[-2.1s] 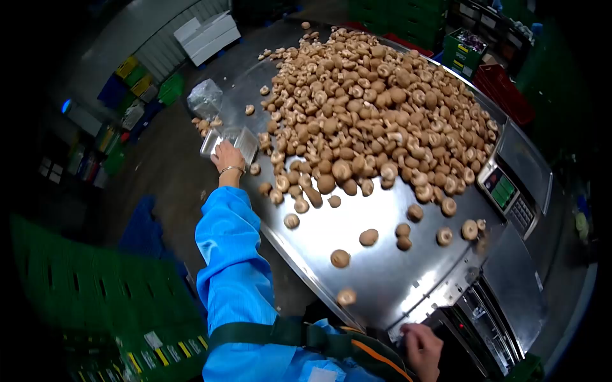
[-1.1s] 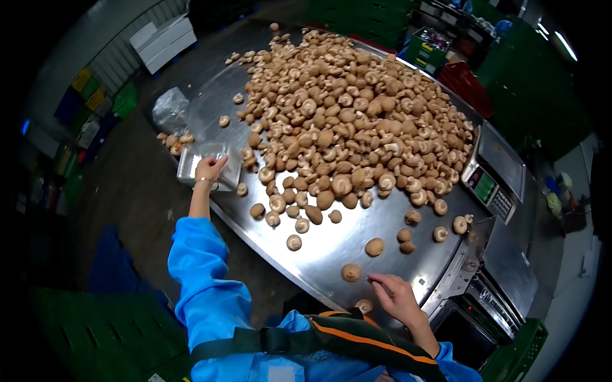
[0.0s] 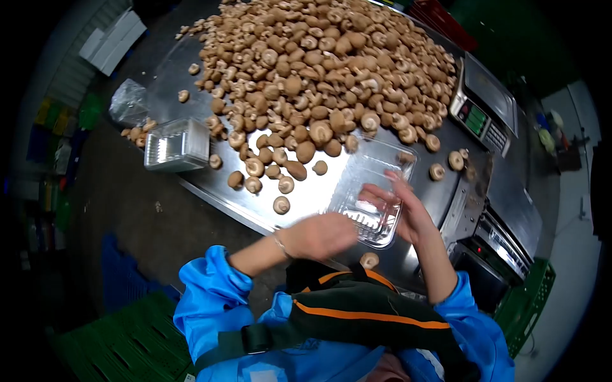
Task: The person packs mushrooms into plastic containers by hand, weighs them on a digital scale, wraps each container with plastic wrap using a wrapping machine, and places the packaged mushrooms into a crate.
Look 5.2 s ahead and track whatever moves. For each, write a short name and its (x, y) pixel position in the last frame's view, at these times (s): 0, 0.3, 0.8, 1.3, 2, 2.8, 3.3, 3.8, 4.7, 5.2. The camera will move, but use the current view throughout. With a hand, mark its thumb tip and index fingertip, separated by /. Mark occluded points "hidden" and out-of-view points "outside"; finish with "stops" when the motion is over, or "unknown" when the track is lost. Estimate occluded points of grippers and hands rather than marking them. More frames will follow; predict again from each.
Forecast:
clear plastic mushroom tray: (373, 191) (444, 206) (354, 125) (384, 164) (498, 156) (505, 108) (506, 102) (514, 107) (503, 103) (522, 195)
small brown mushroom: hidden hidden hidden hidden hidden (473, 98) (405, 170) (400, 162) stops
left hand: (345, 244)/(352, 235) (273, 202)/(242, 173) (304, 133)/(274, 106) (365, 183)/(385, 162) (501, 165)/(525, 146) (497, 105)/(497, 99) (440, 174)/(449, 164) unknown
right hand: (392, 188)/(384, 172) (447, 216)/(466, 190) (355, 124)/(371, 128) (388, 173)/(383, 171) (492, 168)/(481, 163) (504, 116)/(502, 110) (506, 111)/(495, 117) (542, 163)/(539, 159) (514, 120)/(512, 118) (531, 218)/(529, 215)

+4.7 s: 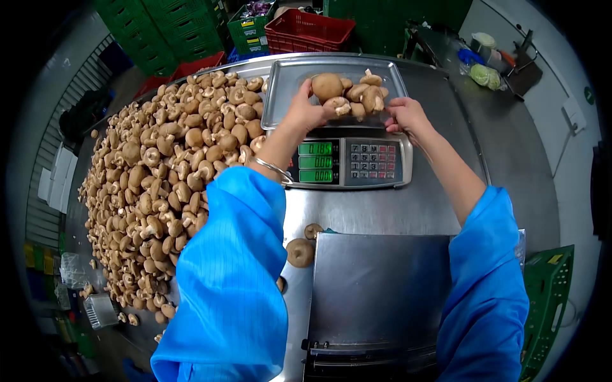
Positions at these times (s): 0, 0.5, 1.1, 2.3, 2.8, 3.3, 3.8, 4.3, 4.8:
clear plastic mushroom tray: (349, 97) (422, 288) (437, 334) (459, 325) (461, 322) (458, 323) (468, 320) (468, 320) (471, 316)
sheet of plastic wrap: hidden hidden hidden hidden hidden hidden (438, 368) outside (463, 304)
left hand: (335, 112)/(312, 80) (389, 315)/(378, 255) (399, 351)/(416, 348) (462, 349)/(495, 335) (454, 341)/(438, 306) (453, 347)/(456, 314) outside outside (456, 275)/(452, 276)
right hand: (389, 108)/(389, 105) (465, 309)/(466, 294) (443, 359)/(476, 335) (498, 301)/(498, 280) (495, 309)/(488, 280) (465, 342)/(498, 298) (494, 339)/(502, 330) unknown

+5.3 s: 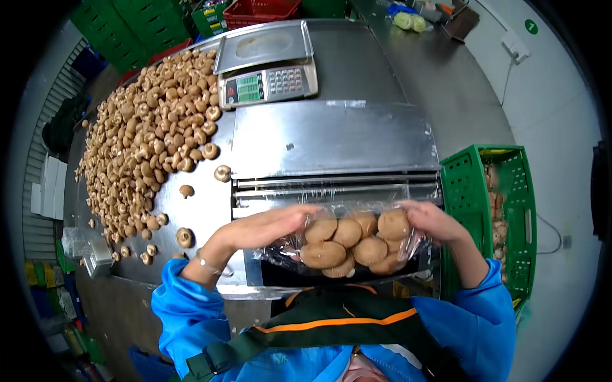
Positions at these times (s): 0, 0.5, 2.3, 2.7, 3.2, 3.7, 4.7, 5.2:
clear plastic mushroom tray: (354, 242) (345, 251) hidden hidden hidden hidden hidden hidden
clear plastic mushroom tray: hidden hidden hidden (83, 266) (88, 257) (74, 253) (153, 184) (147, 195)
sheet of plastic wrap: (349, 239) (341, 251) hidden hidden hidden hidden hidden hidden
left hand: (301, 216)/(316, 213) (274, 234)/(283, 240) unknown
right hand: (405, 210)/(388, 208) (407, 249)/(401, 260) (484, 180)/(480, 181) (495, 179)/(492, 177) (196, 247)/(207, 224) (156, 181)/(174, 171) (169, 178)/(177, 152) (183, 190)/(188, 180)

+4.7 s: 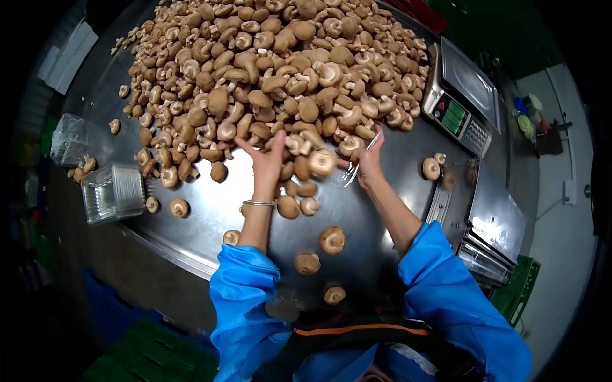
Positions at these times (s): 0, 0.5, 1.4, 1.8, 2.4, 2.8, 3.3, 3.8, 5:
clear plastic mushroom tray: (349, 158) (362, 180) (515, 149) (501, 103) (498, 105) (498, 105) (498, 105) (498, 105) (493, 103)
large brown mushroom: hidden hidden hidden (493, 89) (492, 194) (422, 141) (477, 88) stops
left hand: (287, 135)/(243, 138) (366, 202)/(365, 164) (514, 138)/(519, 127) (512, 91)/(507, 87) (513, 207)/(516, 183) (449, 149)/(448, 128) (490, 95)/(485, 82) (424, 186)/(431, 167) (425, 168)/(424, 162)
right hand: (354, 154)/(377, 128) (371, 185)/(371, 170) (491, 158)/(487, 144) (492, 111)/(492, 106) (513, 195)/(501, 192) (516, 137)/(513, 136) (507, 127)/(505, 122) (508, 134)/(506, 130) (500, 122)/(496, 118)

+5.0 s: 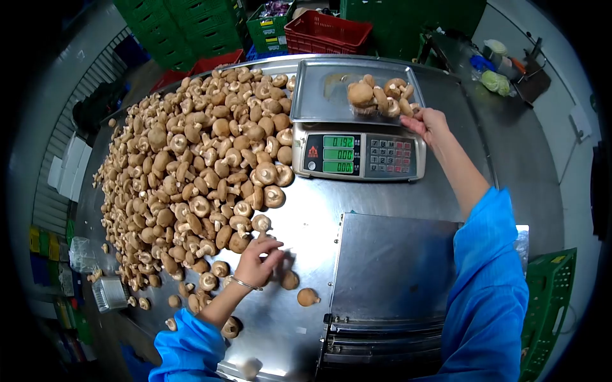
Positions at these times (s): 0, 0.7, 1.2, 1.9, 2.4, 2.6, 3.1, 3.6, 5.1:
clear plastic mushroom tray: (382, 98) (488, 299) (486, 307) (486, 307) (486, 303) (495, 323) outside outside (532, 341)
sheet of plastic wrap: hidden hidden (444, 351) outside (472, 291) (477, 311) outside outside (532, 341)
large brown mushroom: (361, 94) (449, 299) (471, 327) (471, 327) (470, 325) (479, 351) outside outside hidden
left hand: (277, 253)/(278, 244) (484, 296)/(484, 284) (394, 359)/(374, 355) outside (470, 264)/(462, 260) (487, 310)/(472, 290) outside outside (416, 371)/(422, 364)
right hand: (417, 115)/(412, 112) (502, 300)/(501, 288) (487, 334)/(496, 331) unknown

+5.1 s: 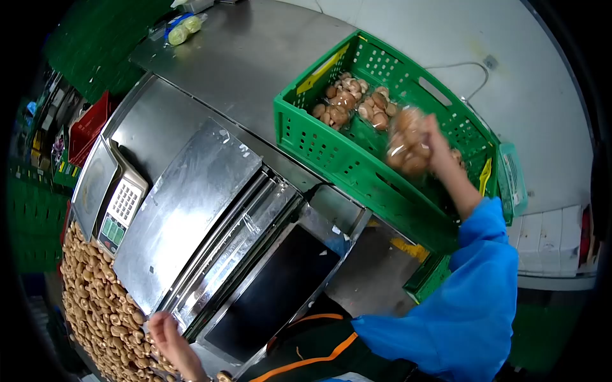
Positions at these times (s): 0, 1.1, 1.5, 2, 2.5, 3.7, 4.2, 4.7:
clear plastic mushroom tray: hidden outside outside outside outside (139, 350) (140, 346) (143, 351)
round pale mushroom: (153, 324) (153, 324) (149, 331) (141, 343) (141, 343) (141, 343) hidden hidden
left hand: (168, 320)/(163, 313) outside outside outside outside outside (150, 359)/(135, 365) (154, 368)/(137, 362)
right hand: (430, 115)/(417, 121) (155, 360)/(151, 336) (146, 334)/(147, 324) (188, 360)/(186, 355) (193, 376)/(191, 373) (146, 331)/(123, 316) (142, 339)/(133, 317) (151, 341)/(149, 323)

